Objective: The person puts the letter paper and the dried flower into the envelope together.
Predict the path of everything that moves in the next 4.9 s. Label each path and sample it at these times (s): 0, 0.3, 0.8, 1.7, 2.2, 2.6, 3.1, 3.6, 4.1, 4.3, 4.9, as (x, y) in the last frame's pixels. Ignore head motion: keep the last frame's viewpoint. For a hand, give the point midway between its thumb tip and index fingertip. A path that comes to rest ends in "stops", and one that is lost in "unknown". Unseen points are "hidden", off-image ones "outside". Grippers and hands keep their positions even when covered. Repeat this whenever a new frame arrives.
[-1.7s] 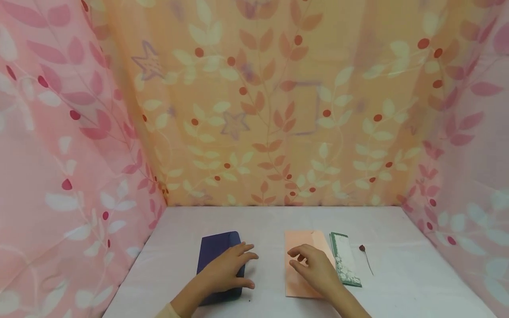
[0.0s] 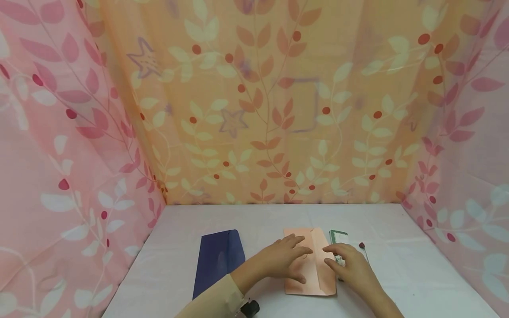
right hand: (324, 257) (327, 259) (329, 263) (328, 273) (328, 274) (328, 273) (328, 271) (340, 259) (350, 261) (351, 262) (352, 269)

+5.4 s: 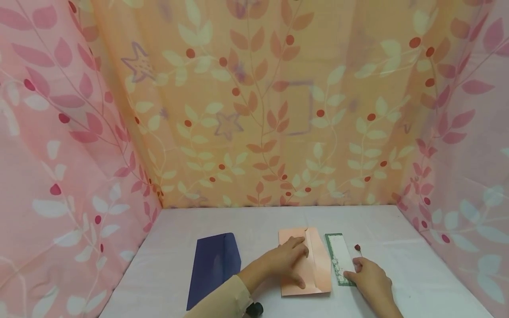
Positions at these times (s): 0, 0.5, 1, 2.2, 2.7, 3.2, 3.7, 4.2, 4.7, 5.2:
green-bordered folded letter paper: (340, 259) (340, 258) (341, 260) (339, 249) (332, 251) (326, 255) (319, 255) (316, 256) stops
right hand: (349, 269) (349, 270) (351, 271) (351, 258) (343, 260) (336, 264) (330, 265) (327, 267) stops

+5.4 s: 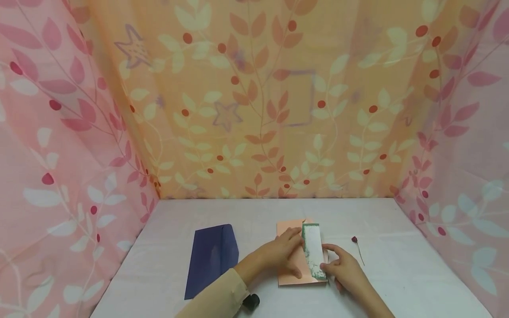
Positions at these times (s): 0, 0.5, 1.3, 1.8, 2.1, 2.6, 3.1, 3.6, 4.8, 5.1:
green-bordered folded letter paper: (313, 252) (312, 251) (309, 250) (308, 249) (307, 249) (304, 245) hidden hidden hidden hidden
right hand: (321, 258) (318, 258) (312, 251) (310, 251) (309, 250) (306, 251) (306, 251) (308, 246) (338, 226) (346, 226)

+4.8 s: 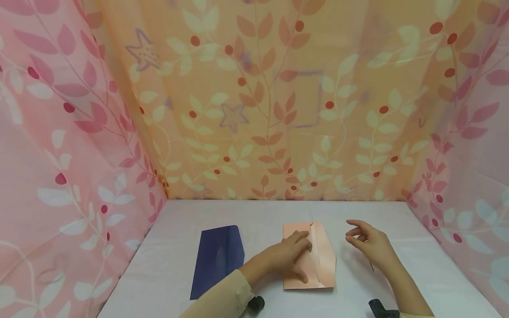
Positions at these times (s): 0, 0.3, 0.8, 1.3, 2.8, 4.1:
dried red flower with thin stem: (371, 265) (371, 265) (371, 265) (371, 265) (368, 249) (361, 241)
right hand: (346, 230) (354, 230) (364, 234) (366, 240) (366, 247) (361, 236)

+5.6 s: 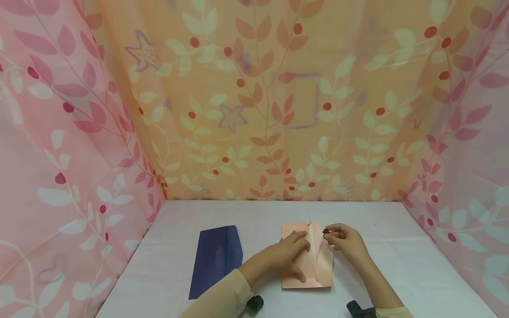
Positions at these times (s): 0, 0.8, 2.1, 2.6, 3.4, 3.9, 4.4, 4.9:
dried red flower with thin stem: (323, 238) (312, 242) hidden hidden hidden hidden hidden hidden
right hand: (325, 234) (313, 241) (304, 246) (304, 247) (307, 249) (315, 252) (322, 255) (324, 259)

